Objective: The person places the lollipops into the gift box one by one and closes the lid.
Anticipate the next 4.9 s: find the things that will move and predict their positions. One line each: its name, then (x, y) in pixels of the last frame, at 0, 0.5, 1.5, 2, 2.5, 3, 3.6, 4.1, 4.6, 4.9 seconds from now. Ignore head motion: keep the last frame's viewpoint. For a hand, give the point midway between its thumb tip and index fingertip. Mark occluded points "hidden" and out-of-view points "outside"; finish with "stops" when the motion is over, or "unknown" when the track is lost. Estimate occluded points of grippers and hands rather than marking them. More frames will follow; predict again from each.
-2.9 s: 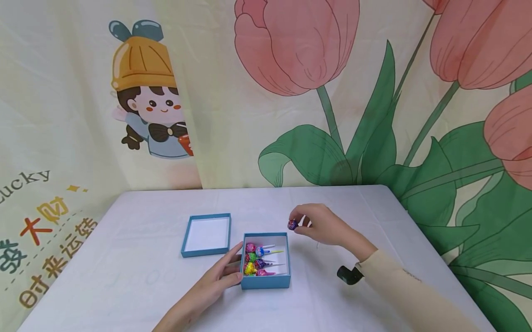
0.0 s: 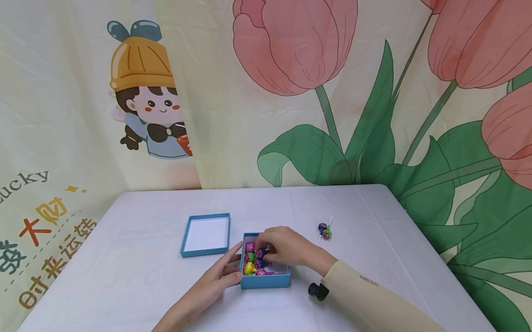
green and pink lollipop: (327, 233) (327, 233) (327, 233) (327, 233) (327, 233) (328, 235) (329, 236) (329, 236) (320, 233) (309, 230)
right hand: (246, 252) (246, 252) (292, 221) (307, 227) (313, 233) (313, 235) (313, 238) (313, 238) (304, 235) (293, 233)

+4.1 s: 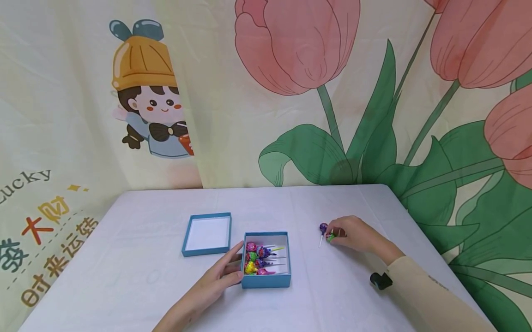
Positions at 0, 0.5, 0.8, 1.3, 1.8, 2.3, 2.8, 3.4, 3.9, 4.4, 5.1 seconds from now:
green and pink lollipop: (330, 236) (322, 233) (310, 229) (283, 231) (267, 234) (263, 248) (262, 255) (263, 258) stops
right hand: (314, 238) (306, 235) (294, 232) (268, 231) (252, 235) (248, 247) (247, 254) (249, 257) stops

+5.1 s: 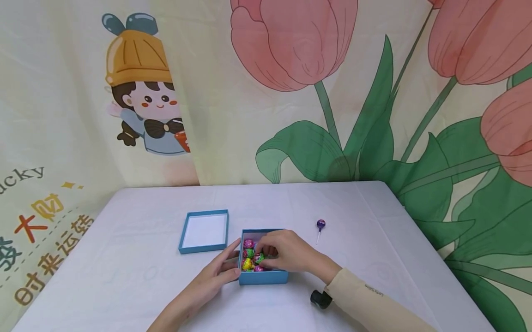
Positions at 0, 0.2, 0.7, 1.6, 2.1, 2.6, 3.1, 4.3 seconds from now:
purple lollipop: (321, 224) (321, 224) (321, 224) (321, 224) (321, 224) (322, 225) (327, 226) (273, 234)
right hand: (245, 257) (246, 257) (249, 252) (288, 220) (296, 224) (306, 226) (310, 226) (259, 235)

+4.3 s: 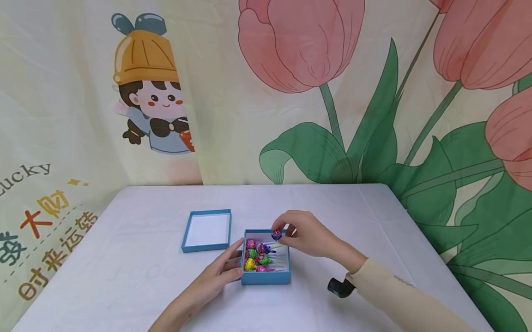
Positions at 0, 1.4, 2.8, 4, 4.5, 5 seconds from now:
purple lollipop: (277, 234) (262, 263) (263, 266) stops
left hand: (232, 250) (231, 249) (231, 249) (208, 223) (184, 207) (182, 213)
right hand: (262, 235) (249, 262) (250, 265) (246, 220) (231, 212) (216, 216)

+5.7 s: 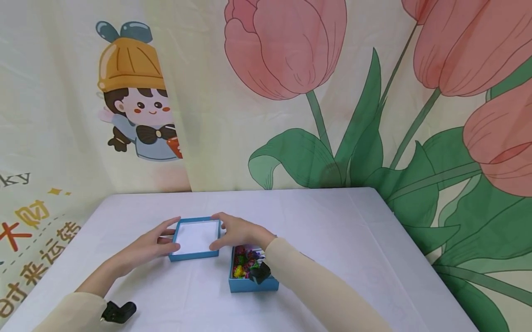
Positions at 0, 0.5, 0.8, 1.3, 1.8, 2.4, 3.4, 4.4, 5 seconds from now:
blue gift box lid: (196, 238) (199, 236) (203, 228) (217, 217) (237, 213) (253, 219) (255, 217) stops
left hand: (170, 229) (173, 228) (176, 223) (188, 214) (206, 211) (218, 216) (221, 216) (220, 208) (222, 207)
right hand: (198, 231) (198, 229) (204, 221) (222, 207) (244, 206) (261, 213) (265, 212) (262, 203) (263, 202)

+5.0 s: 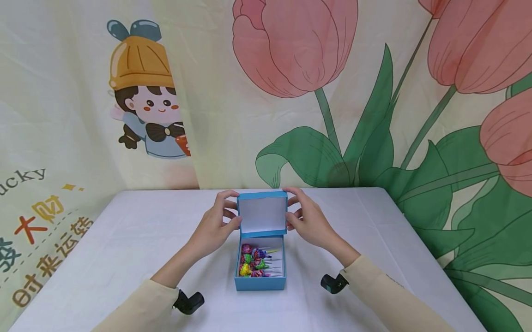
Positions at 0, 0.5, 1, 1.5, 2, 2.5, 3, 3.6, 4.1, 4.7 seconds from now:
blue gift box lid: (263, 214) (263, 213) (263, 212) (264, 211) (264, 211) (264, 213) (264, 222) (263, 233) (263, 238) (261, 247)
left hand: (229, 205) (229, 204) (230, 206) (232, 210) (231, 209) (232, 213) (232, 222) (228, 230) (229, 236) (228, 241)
right hand: (270, 201) (270, 202) (271, 204) (271, 208) (270, 214) (272, 214) (273, 219) (271, 232) (272, 237) (270, 246)

